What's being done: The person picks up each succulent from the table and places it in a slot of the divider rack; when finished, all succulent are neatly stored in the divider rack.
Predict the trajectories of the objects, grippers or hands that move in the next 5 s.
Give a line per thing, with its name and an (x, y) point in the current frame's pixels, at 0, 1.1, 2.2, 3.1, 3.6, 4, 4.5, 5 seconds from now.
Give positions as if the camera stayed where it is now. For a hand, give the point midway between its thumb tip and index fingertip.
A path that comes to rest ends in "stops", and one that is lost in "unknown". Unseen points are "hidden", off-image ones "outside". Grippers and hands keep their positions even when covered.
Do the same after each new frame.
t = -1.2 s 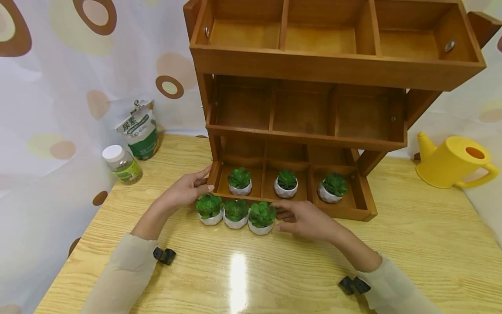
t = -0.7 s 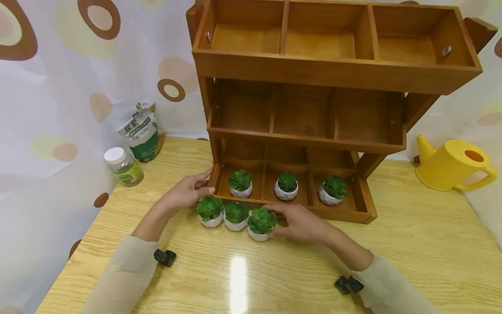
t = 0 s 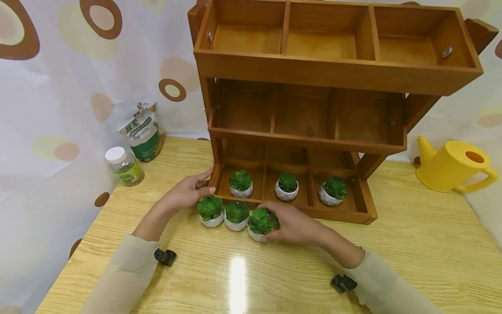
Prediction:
green succulent in white pot: (262, 225) (273, 224) (329, 174) (374, 140) (378, 127) (375, 117) (367, 120) (368, 125)
right hand: (263, 222) (273, 221) (330, 173) (374, 140) (381, 128) (373, 117) (366, 119) (367, 123)

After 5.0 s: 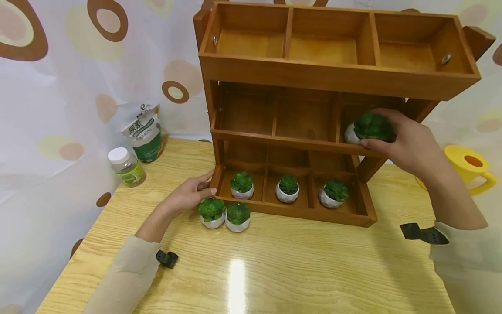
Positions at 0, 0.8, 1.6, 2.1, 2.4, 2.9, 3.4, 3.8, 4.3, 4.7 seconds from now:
right hand: (367, 127) (410, 133) (338, 170) (296, 191) (278, 205) (260, 215) (255, 214) (253, 213) (248, 215) (242, 218)

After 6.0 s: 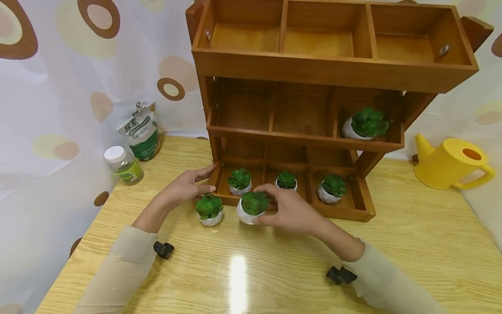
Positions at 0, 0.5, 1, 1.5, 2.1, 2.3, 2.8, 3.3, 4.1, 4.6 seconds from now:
green succulent in white pot: (253, 208) (269, 187) (285, 170) (299, 155) (312, 120) (311, 114) (301, 112) (299, 115) (301, 121) (301, 121)
right hand: (259, 204) (275, 185) (290, 170) (303, 154) (315, 124) (314, 116) (305, 115) (302, 116) (310, 128) (276, 168)

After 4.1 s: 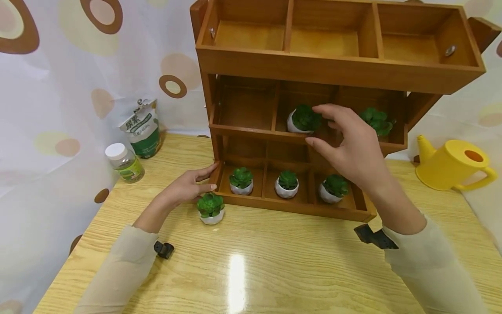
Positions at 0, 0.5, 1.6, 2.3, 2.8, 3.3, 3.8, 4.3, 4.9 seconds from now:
green succulent in white pot: (211, 208) (211, 208) (211, 208) (208, 210) (206, 213) (209, 214) (214, 211) (226, 198) (238, 175)
right hand: (313, 128) (279, 168) (230, 206) (220, 206) (213, 209) (216, 209) (222, 208) (234, 194) (243, 173)

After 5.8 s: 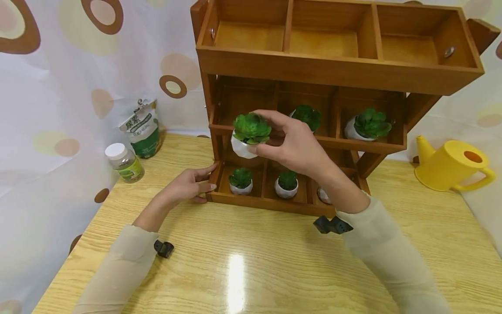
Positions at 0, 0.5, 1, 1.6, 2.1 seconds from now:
green succulent in white pot: (250, 135) (249, 108) (241, 103) (239, 108) (245, 113)
right hand: (256, 133) (256, 107) (246, 103) (248, 109) (255, 114)

